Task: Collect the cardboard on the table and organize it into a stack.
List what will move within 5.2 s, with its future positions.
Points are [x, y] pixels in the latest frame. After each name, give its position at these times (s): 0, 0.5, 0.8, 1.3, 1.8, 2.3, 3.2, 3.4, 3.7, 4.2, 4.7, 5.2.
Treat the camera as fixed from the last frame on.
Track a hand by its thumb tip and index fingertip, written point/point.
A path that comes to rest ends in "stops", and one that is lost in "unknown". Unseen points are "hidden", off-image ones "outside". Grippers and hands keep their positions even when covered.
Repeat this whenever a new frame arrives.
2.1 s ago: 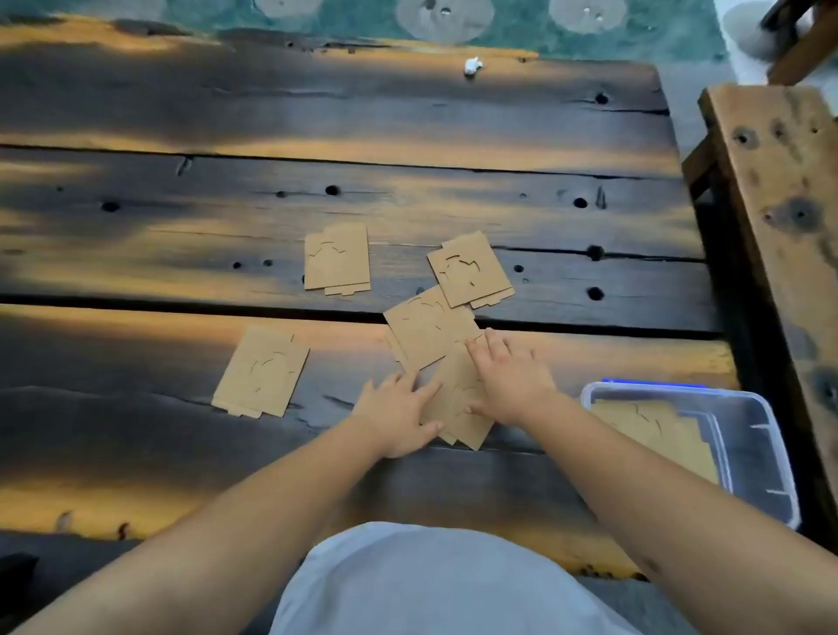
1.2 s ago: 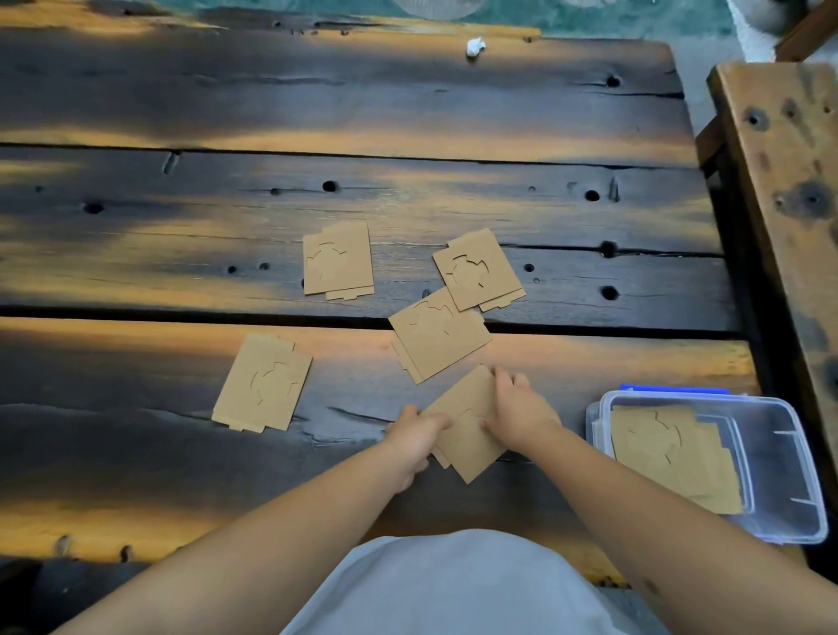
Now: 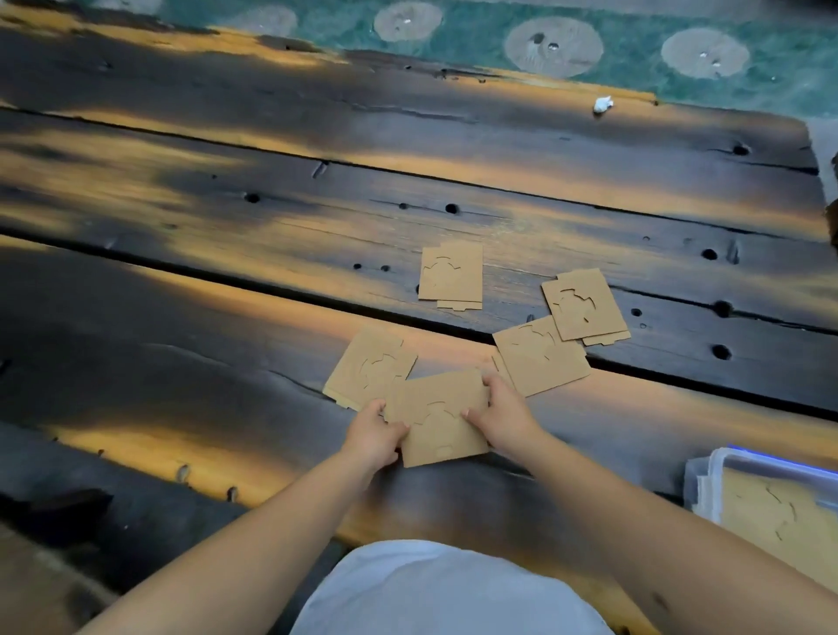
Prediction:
brown die-cut cardboard piece: [441, 418] [374, 371] [368, 372] [393, 374] [502, 380] [541, 360] [518, 397] [513, 415] [506, 450] [519, 455] [551, 413] [557, 395]
brown die-cut cardboard piece: [585, 306] [585, 306] [585, 306] [585, 306] [585, 306] [585, 306] [572, 336] [564, 349] [559, 381] [560, 389] hidden hidden
left hand: [405, 422]/[404, 410] [362, 387]/[350, 386] [361, 384]/[346, 389] [373, 374]/[364, 370] [482, 369]/[473, 353] [524, 350]/[517, 333] [500, 381]/[489, 360] [495, 398]/[482, 378] [484, 429]/[471, 410] [498, 438]/[500, 401] [537, 387]/[522, 360] [540, 371]/[531, 344]
right hand: [461, 407]/[475, 381] [386, 361]/[398, 325] [381, 362]/[391, 327] [406, 370]/[426, 339] [513, 385]/[554, 355] [554, 364]/[585, 355] [528, 402]/[573, 372] [526, 420]/[563, 382] [523, 455]/[556, 431] [540, 473]/[545, 453] [562, 429]/[572, 432] [572, 408]/[589, 416]

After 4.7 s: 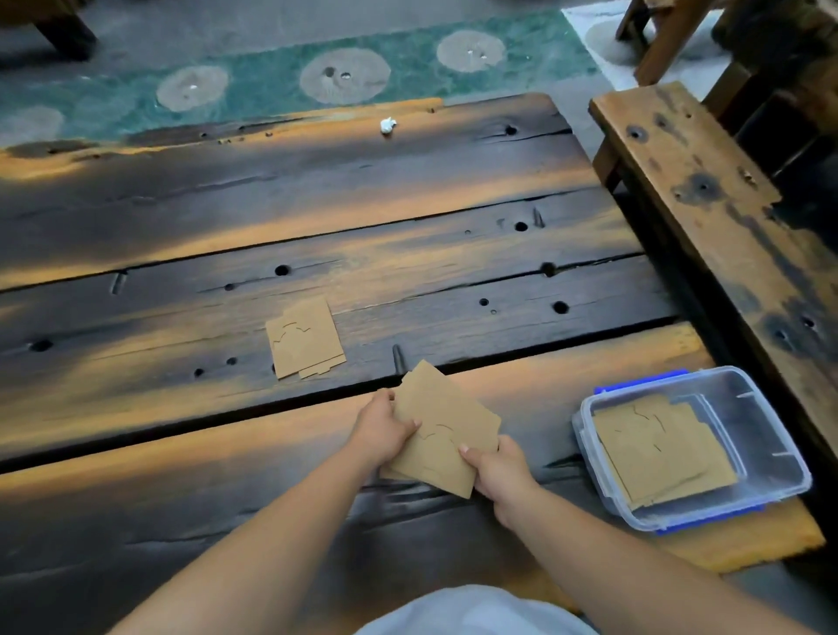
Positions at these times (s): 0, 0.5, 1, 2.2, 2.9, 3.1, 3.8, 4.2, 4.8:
brown die-cut cardboard piece: [443, 436] [443, 413] [427, 428] [314, 336] [375, 412] [404, 458] [429, 494] [439, 498] [434, 501]
left hand: [419, 418]/[399, 396] [419, 398]/[403, 374] [400, 422]/[393, 401] [286, 338]/[276, 339] [342, 425]/[332, 398] [367, 472]/[364, 447] [407, 502]/[380, 465] [384, 466]/[394, 479] [420, 509]/[397, 482]
right hand: [457, 446]/[469, 443] [460, 420]/[478, 419] [440, 424]/[463, 416] [321, 329]/[346, 323] [391, 415]/[398, 369] [429, 466]/[423, 437] [455, 499]/[449, 452] [448, 507]/[455, 456] [460, 501]/[457, 473]

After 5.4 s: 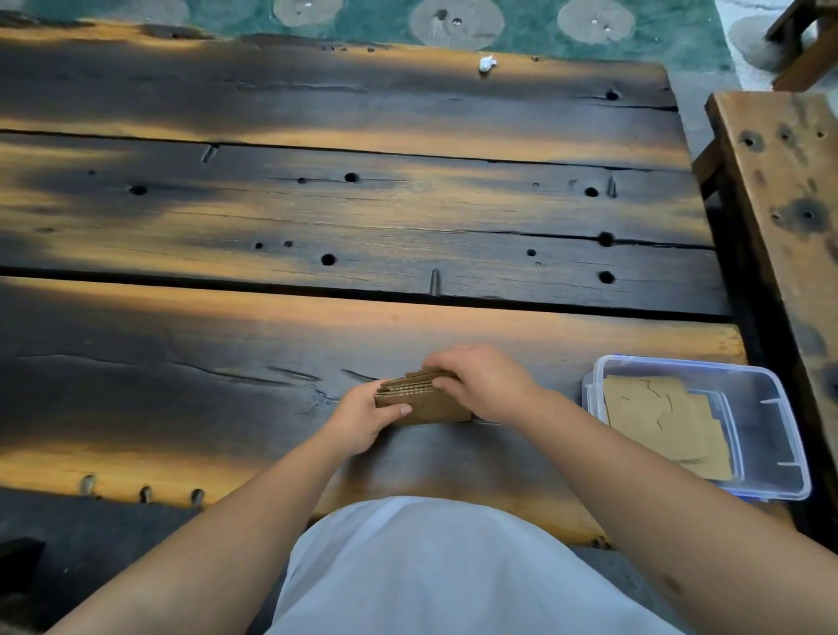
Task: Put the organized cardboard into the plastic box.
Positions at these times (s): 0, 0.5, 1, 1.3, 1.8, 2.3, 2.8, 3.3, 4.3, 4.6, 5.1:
brown die-cut cardboard piece: [426, 402] [435, 407] [437, 415] [440, 415] [434, 414] [442, 419] [442, 425] stops
left hand: [406, 409]/[408, 390] [409, 410]/[400, 382] [409, 418]/[404, 397] [410, 421]/[402, 388] [414, 412]/[409, 385] [410, 403]/[413, 400] [410, 402]/[414, 396] [409, 404]/[420, 401] [415, 398]/[430, 391] [412, 406]/[426, 396] [424, 427]/[420, 403]
right hand: [434, 375]/[424, 366] [503, 382]/[495, 376] [488, 367]/[464, 376] [498, 371]/[481, 376] [475, 391]/[466, 391] [493, 400]/[488, 393] [487, 411]/[491, 393] [525, 375]/[517, 377] [447, 391]/[431, 358] [491, 376]/[491, 370] [491, 400]/[478, 402]

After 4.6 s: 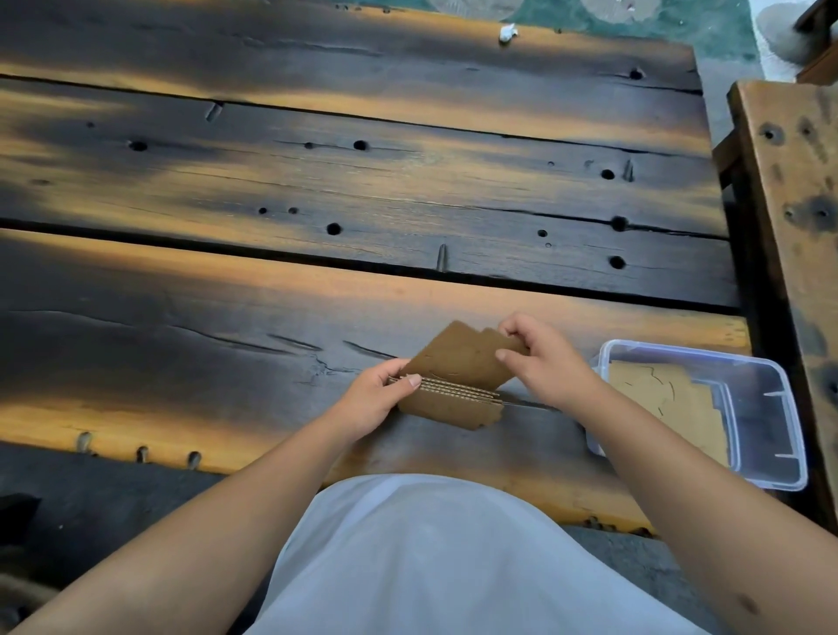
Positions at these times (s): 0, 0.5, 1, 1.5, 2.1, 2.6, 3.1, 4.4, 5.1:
brown die-cut cardboard piece: [450, 406] [445, 403] [442, 398] [449, 400] [443, 397] [443, 402] [438, 399] [446, 399] [436, 382]
left hand: [415, 380]/[429, 371] [426, 401]/[423, 378] [412, 397]/[412, 379] [408, 402]/[416, 384] [410, 400]/[419, 386] [406, 404]/[399, 393] [403, 403]/[395, 387] [399, 405]/[398, 388] [405, 398]/[398, 379]
right hand: [497, 353]/[498, 347] [494, 377]/[481, 380] [475, 413]/[491, 397] [504, 405]/[505, 395] [513, 357]/[521, 332] [481, 381]/[459, 368] [481, 344]/[466, 343] [516, 402]/[503, 394] [500, 375]/[493, 358]

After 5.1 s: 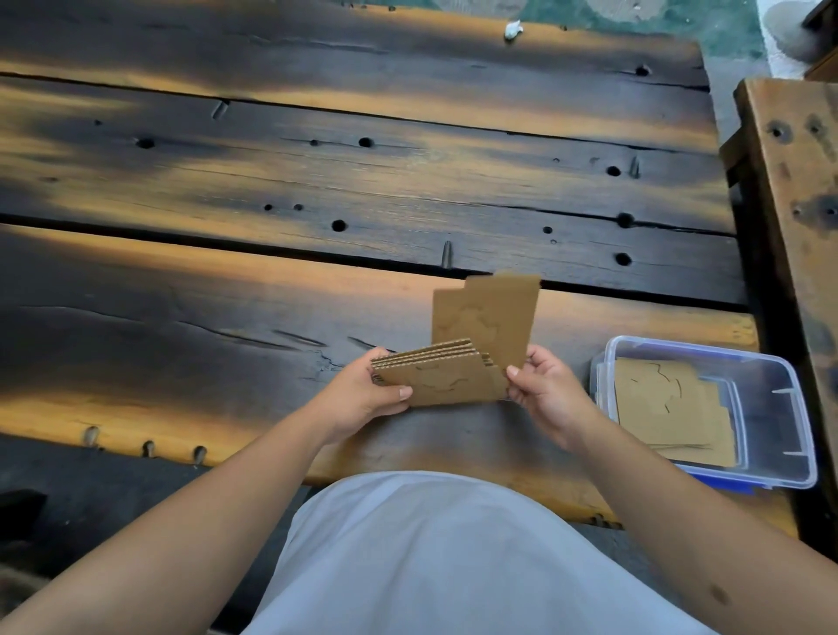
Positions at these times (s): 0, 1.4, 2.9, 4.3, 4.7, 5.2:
brown die-cut cardboard piece: [441, 377] [443, 395] [469, 400] [693, 411] [703, 413] [747, 431]
left hand: [410, 393]/[403, 374] [416, 401]/[418, 373] [438, 387]/[426, 371] [684, 408]/[649, 380] [692, 410]/[663, 379] [731, 407]/[713, 325]
right hand: [505, 371]/[499, 354] [480, 382]/[464, 377] [509, 414]/[514, 394] [717, 408]/[729, 399] [717, 409]/[737, 397] [749, 419]/[790, 364]

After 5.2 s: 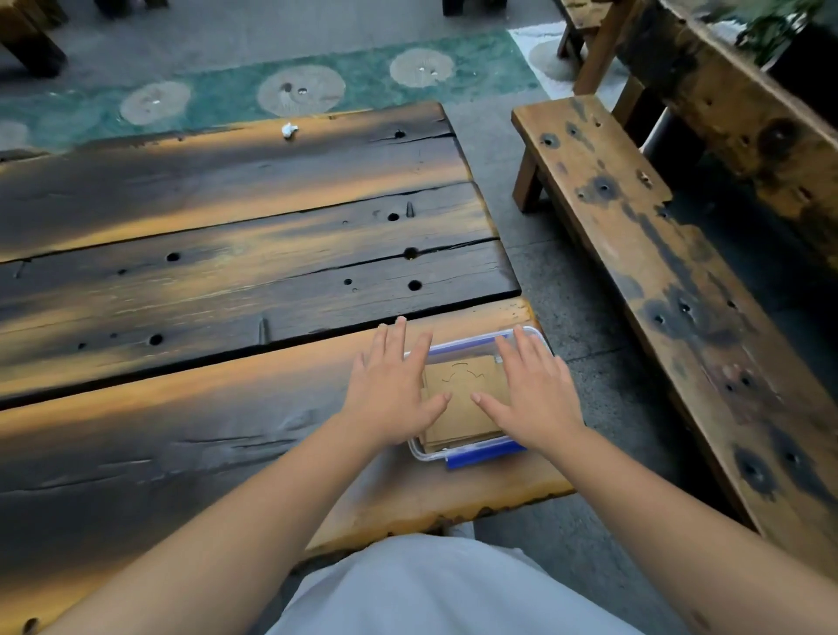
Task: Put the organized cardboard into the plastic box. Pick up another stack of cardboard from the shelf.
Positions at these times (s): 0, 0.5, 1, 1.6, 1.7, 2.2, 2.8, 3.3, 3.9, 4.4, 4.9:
left hand: [449, 388]/[425, 328] [438, 410]/[446, 329] [599, 589]/[661, 489] unknown
right hand: [474, 391]/[502, 334] [460, 424]/[522, 367] [621, 615]/[757, 591] unknown

